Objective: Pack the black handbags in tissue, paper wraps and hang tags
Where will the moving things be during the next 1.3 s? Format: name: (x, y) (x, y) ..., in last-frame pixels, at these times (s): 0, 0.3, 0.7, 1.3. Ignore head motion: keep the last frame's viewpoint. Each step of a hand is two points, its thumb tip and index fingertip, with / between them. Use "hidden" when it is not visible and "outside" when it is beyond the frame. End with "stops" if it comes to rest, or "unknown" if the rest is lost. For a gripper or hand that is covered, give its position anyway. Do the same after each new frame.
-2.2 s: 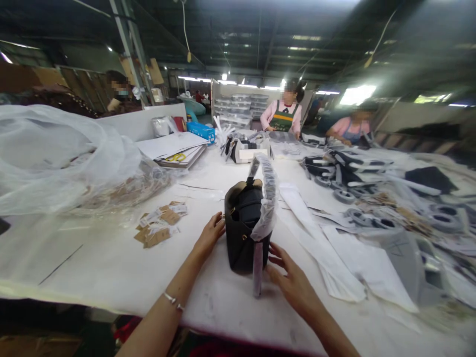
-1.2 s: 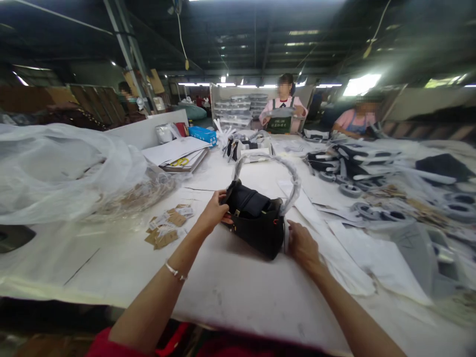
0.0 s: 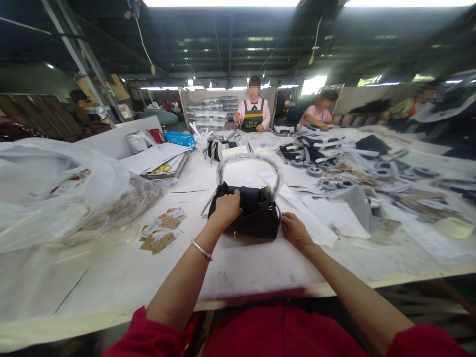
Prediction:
left hand: (239, 210)/(238, 197) (242, 212)/(238, 200) (243, 205)/(237, 200) (237, 199)/(229, 196)

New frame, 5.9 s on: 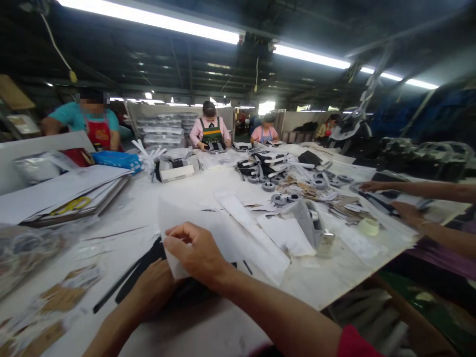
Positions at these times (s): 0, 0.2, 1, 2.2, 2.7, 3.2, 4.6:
black handbag with wrapped handle: hidden (173, 283) (184, 274) (182, 274) (183, 271) (184, 280) (185, 279)
white tissue sheet: (190, 230) (189, 238) (190, 238) (201, 242) (201, 239) (180, 241) (205, 238)
right hand: (164, 244)/(165, 243) (166, 327)/(170, 261) (203, 278)/(190, 259) (205, 270)/(189, 264) unknown

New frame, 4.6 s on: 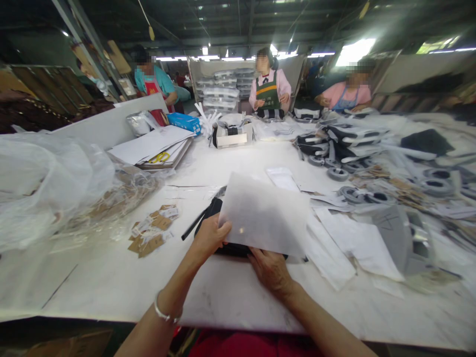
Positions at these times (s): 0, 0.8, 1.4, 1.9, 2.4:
black handbag with wrapped handle: (239, 241) (245, 232) (240, 233) (236, 235) (235, 234)
white tissue sheet: (264, 215) (252, 217) (252, 219) (244, 221) (242, 224)
left hand: (231, 223)/(231, 228) (214, 227)/(214, 229) (218, 229)/(213, 225) (210, 230)/(206, 212) (198, 228)/(194, 219)
right hand: (253, 252)/(246, 240) (256, 254)/(256, 234) unknown

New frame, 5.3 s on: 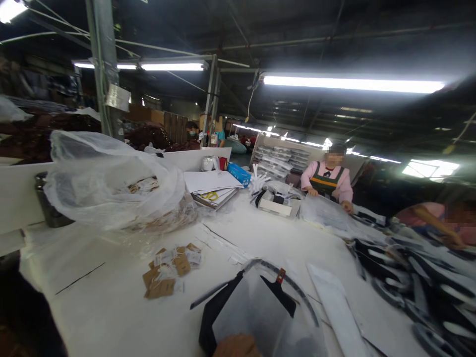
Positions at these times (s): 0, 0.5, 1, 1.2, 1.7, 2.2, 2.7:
black handbag with wrapped handle: hidden hidden (256, 341) (265, 348) (264, 342) (264, 351) (261, 346)
white tissue sheet: hidden hidden (270, 331) (271, 334) (263, 321) (262, 336) (258, 333)

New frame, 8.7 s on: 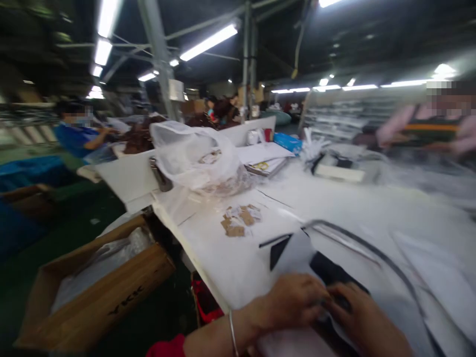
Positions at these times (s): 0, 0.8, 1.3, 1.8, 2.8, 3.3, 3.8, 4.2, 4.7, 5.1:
black handbag with wrapped handle: (324, 283) (340, 289) (333, 282) (339, 276) (330, 277) (328, 274) (327, 271) (322, 272) stops
white tissue sheet: (320, 283) (332, 285) (326, 279) (330, 273) (319, 271) (316, 267) (314, 264) (308, 260) stops
left hand: (322, 313)/(329, 301) (329, 317)/(340, 306) (329, 314)/(339, 302) (325, 308)/(339, 302) (317, 305)/(336, 304) unknown
right hand: (327, 299)/(326, 300) (332, 296)/(326, 289) (341, 309)/(334, 299) (347, 306)/(338, 297) (334, 288)/(339, 294) unknown

